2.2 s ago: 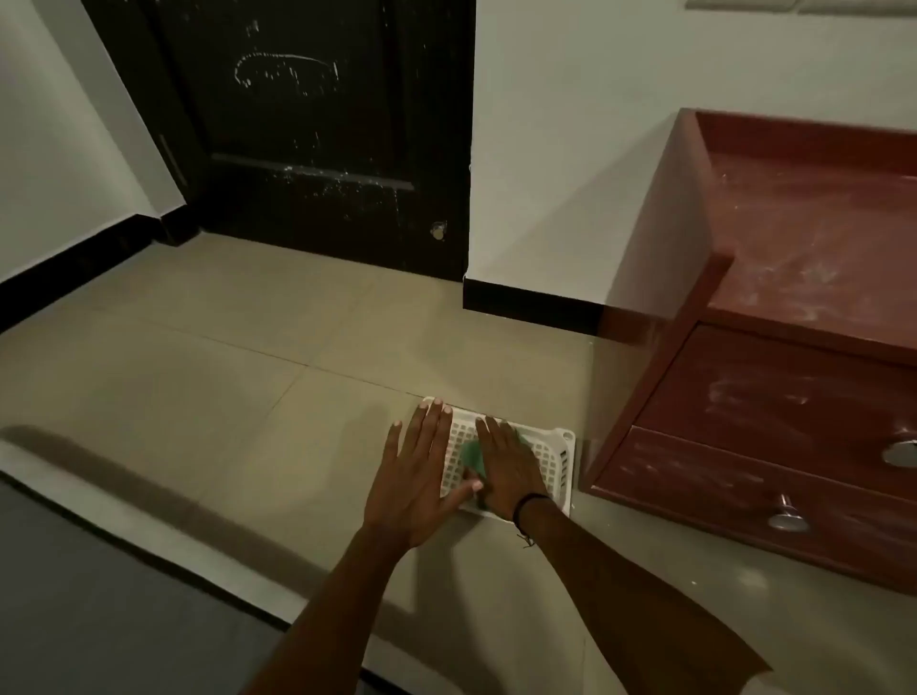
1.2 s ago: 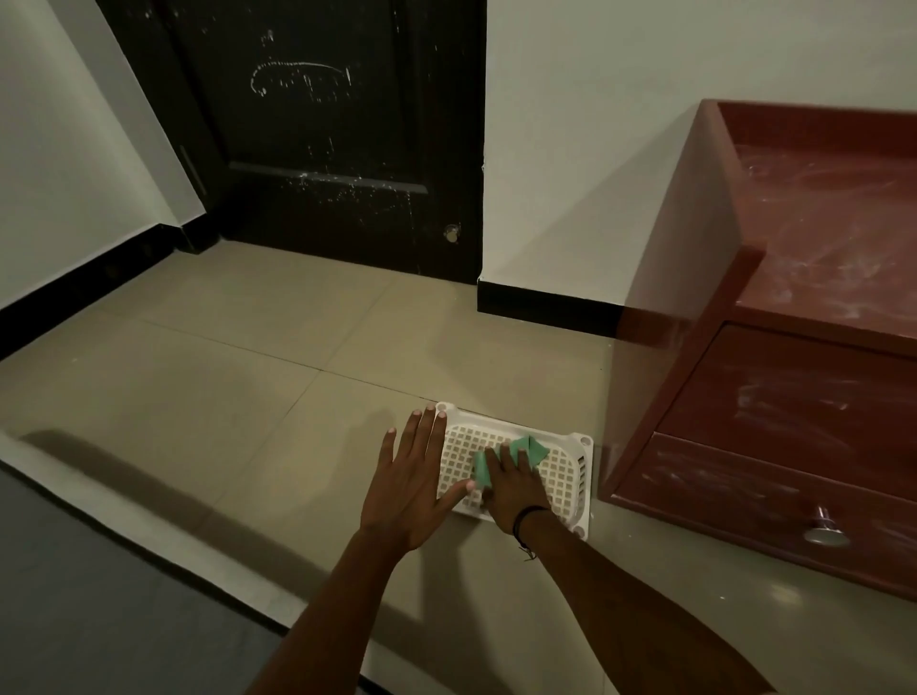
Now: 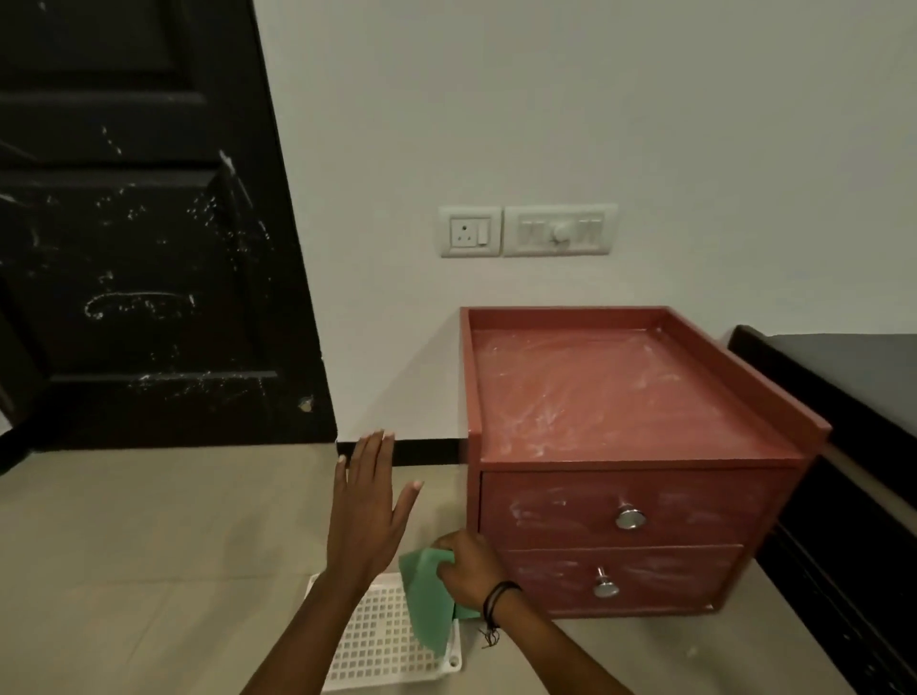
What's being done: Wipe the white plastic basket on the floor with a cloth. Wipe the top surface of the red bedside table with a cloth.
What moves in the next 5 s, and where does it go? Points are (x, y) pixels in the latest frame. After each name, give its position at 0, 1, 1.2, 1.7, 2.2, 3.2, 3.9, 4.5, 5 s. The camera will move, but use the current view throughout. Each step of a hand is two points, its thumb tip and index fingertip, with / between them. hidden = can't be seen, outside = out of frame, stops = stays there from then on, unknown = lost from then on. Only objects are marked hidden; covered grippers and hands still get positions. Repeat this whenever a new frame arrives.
green cloth: (428, 595) (517, 397) (523, 395) (498, 330) (520, 391) (515, 332) (555, 409) (543, 337) (578, 376)
left hand: (417, 474)/(391, 437) (481, 403)/(483, 389) (493, 396)/(485, 374) (492, 376)/(475, 348) (496, 373)/(487, 366) (531, 390)/(501, 364) (538, 379)/(504, 358) (547, 382)/(513, 354) (548, 388)/(517, 360)
right hand: (450, 567)/(426, 563) (508, 422)/(512, 415) (504, 426)/(507, 399) (484, 342)/(487, 331) (505, 423)/(488, 411) (506, 344)/(506, 335) (551, 430)/(541, 401) (537, 346)/(535, 339) (573, 395)/(565, 377)

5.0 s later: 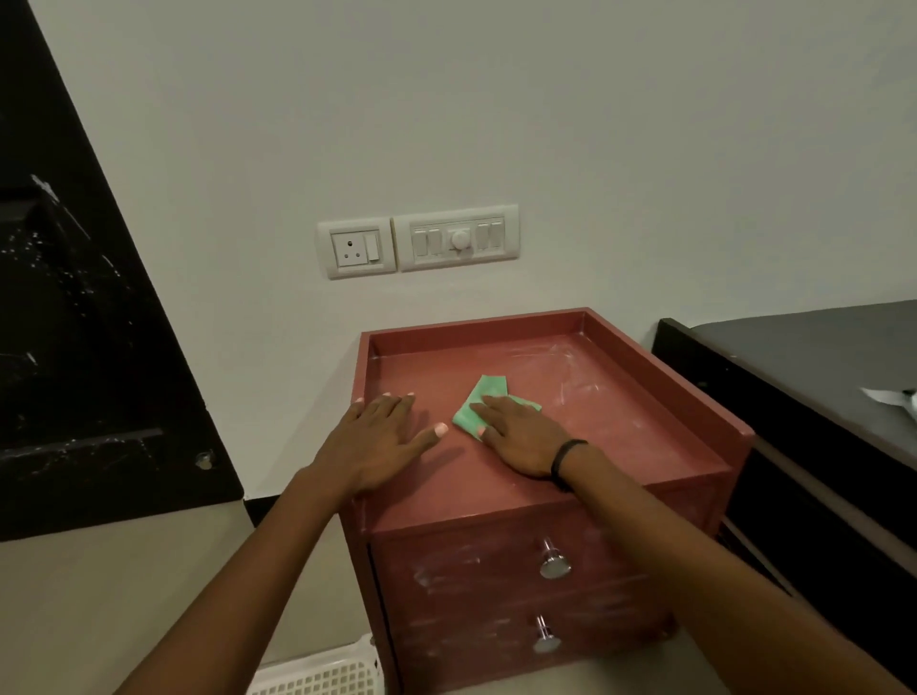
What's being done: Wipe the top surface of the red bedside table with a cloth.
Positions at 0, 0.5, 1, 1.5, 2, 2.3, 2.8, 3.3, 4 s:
green cloth: (489, 401) (507, 431) (480, 348) (547, 425) (525, 374) (510, 345) (582, 414) (566, 361) (583, 391)
left hand: (440, 428)/(414, 392) (469, 438)/(445, 417) (466, 442)/(445, 406) (469, 439)/(445, 408) (467, 438)/(446, 404) (465, 437)/(444, 402) (475, 436)/(452, 405) (521, 434)/(498, 399) (521, 434)/(499, 403)
right hand: (483, 425)/(477, 403) (502, 455)/(493, 425) (473, 358)/(470, 349) (551, 453)/(536, 426) (526, 387)/(519, 371) (506, 351)/(499, 346) (583, 438)/(572, 413) (566, 371)/(564, 358) (584, 409)/(573, 393)

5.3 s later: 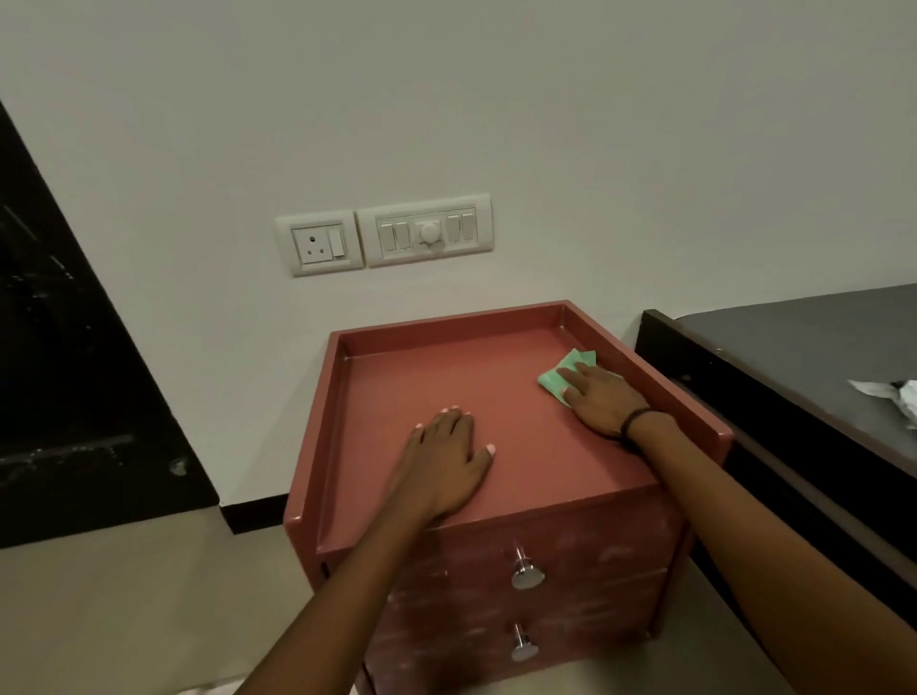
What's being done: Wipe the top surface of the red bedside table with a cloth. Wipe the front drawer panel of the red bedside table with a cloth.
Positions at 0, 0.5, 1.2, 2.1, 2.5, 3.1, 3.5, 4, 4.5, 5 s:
green cloth: (569, 373) (600, 437) (468, 504) (467, 548) (411, 580) (396, 587) (438, 573) (449, 583) (473, 572) (531, 593)
left hand: (488, 443)/(469, 409) (474, 472)/(467, 435) (430, 482)/(458, 470) (455, 495)/(461, 458) (453, 495)/(463, 459) (439, 488)/(447, 453) (455, 506)/(457, 461) (466, 542)/(486, 471) (480, 532)/(500, 465) (479, 533)/(499, 466)
right hand: (569, 387)/(563, 372) (575, 464)/(589, 430) (432, 554)/(449, 499) (419, 594)/(454, 539) (381, 636)/(400, 577) (372, 648)/(382, 587) (396, 623)/(426, 569) (396, 632)/(438, 581) (416, 602)/(469, 563) (492, 600)/(552, 592)

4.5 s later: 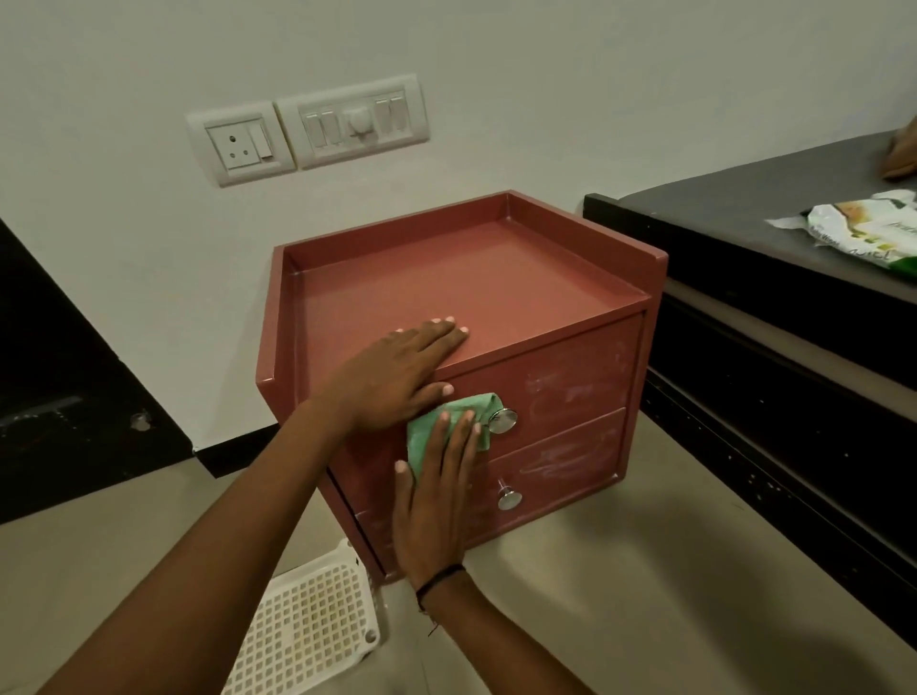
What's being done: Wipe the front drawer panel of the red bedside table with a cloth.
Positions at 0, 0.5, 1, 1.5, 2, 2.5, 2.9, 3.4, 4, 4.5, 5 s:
green cloth: (451, 424) (507, 439) (505, 456) (496, 421) (504, 401) (526, 388) (588, 356) (544, 397) (542, 403) (537, 372) (524, 385)
left hand: (452, 381)/(462, 321) (450, 381)/(461, 322) (450, 380)/(461, 321) (450, 378)/(461, 320) (450, 379)/(461, 321) (487, 370)/(494, 309) (510, 356)/(529, 305) stops
right hand: (402, 458)/(446, 417) (473, 452)/(525, 434) (507, 484)/(525, 443) (471, 431)/(523, 406) (485, 421)/(513, 381) (506, 391)/(548, 380) (593, 348)/(629, 352) (553, 392)/(585, 395) (551, 402)/(573, 404) (532, 375)/(575, 362) (510, 400)/(549, 373)

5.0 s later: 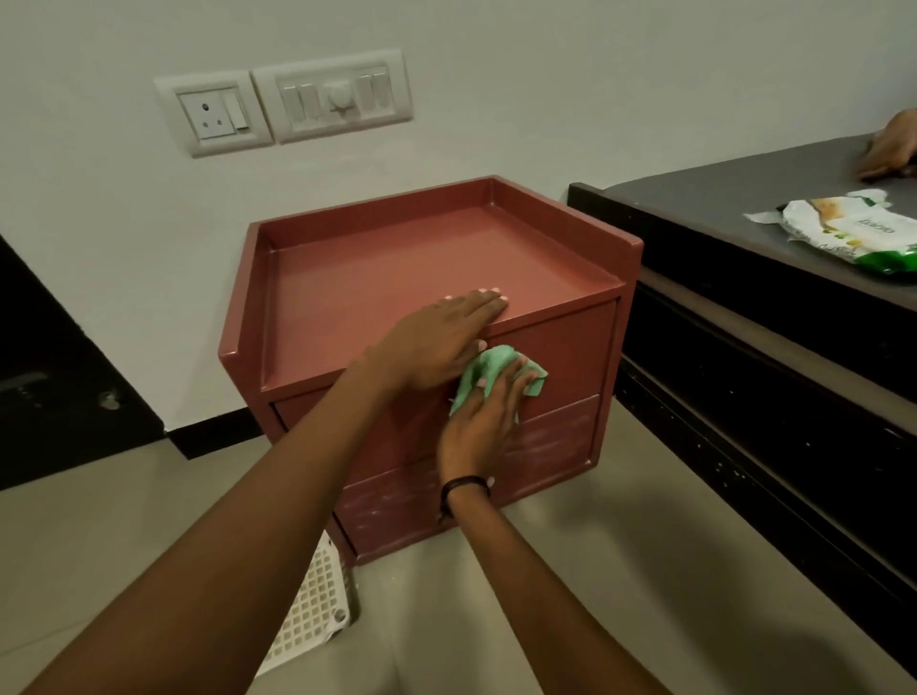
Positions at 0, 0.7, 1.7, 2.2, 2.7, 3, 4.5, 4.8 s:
green cloth: (497, 370) (484, 507) (414, 492) (433, 481) (424, 508) (352, 540) (420, 472) (454, 455)
left hand: (481, 340)/(502, 292) (380, 411)/(408, 369) (391, 424)/(394, 341) (389, 422)/(396, 342) (387, 423)/(389, 339) (386, 426)/(391, 342) (382, 422)/(397, 337) (414, 419)/(440, 338)
right hand: (483, 384)/(523, 358) (500, 526)/(534, 493) (392, 492)/(438, 478) (414, 486)/(458, 478) (404, 508)/(440, 508) (342, 544)/(381, 533) (417, 476)/(454, 463) (437, 474)/(475, 447)

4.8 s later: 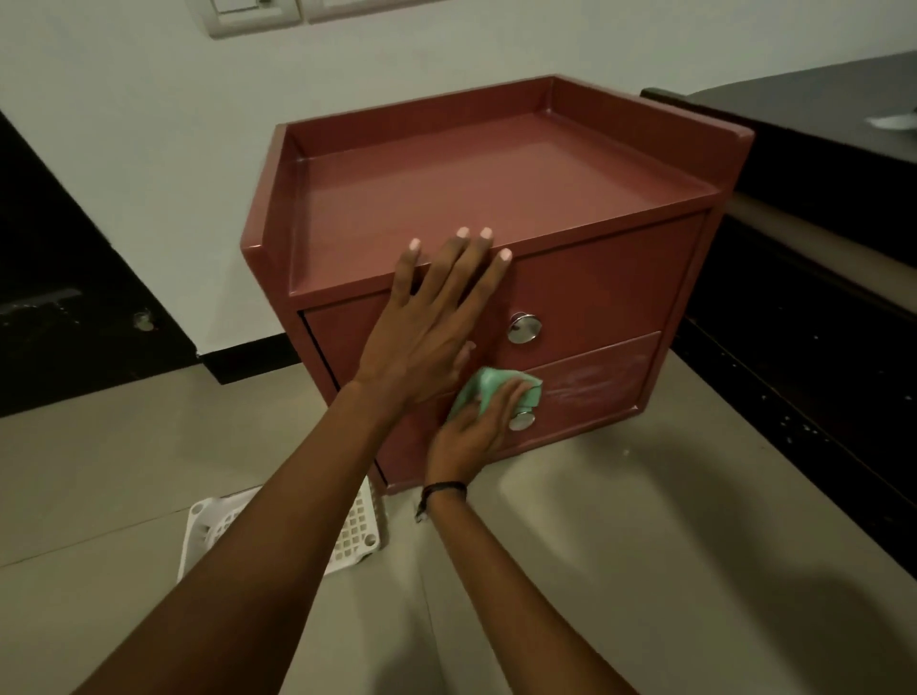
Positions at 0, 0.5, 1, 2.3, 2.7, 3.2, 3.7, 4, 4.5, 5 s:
green cloth: (496, 387) (451, 417) (494, 405) (639, 379) (516, 450) (496, 428) (501, 426) (515, 421) (535, 329) (529, 327)
left hand: (457, 342)/(493, 247) (452, 343)/(495, 247) (485, 322)/(508, 236) (523, 331)/(530, 225) (517, 338)/(528, 230) (507, 354)/(523, 234) (484, 346)/(519, 236) (479, 347)/(516, 238) (460, 331)/(503, 236) (465, 326)/(496, 239)
right hand: (477, 406)/(520, 380) (440, 434)/(481, 405) (504, 408)/(534, 388) (638, 388)/(652, 383) (533, 457)/(549, 437) (485, 433)/(526, 427) (499, 432)/(533, 422) (512, 424)/(542, 415) (520, 348)/(560, 319) (489, 354)/(533, 319)

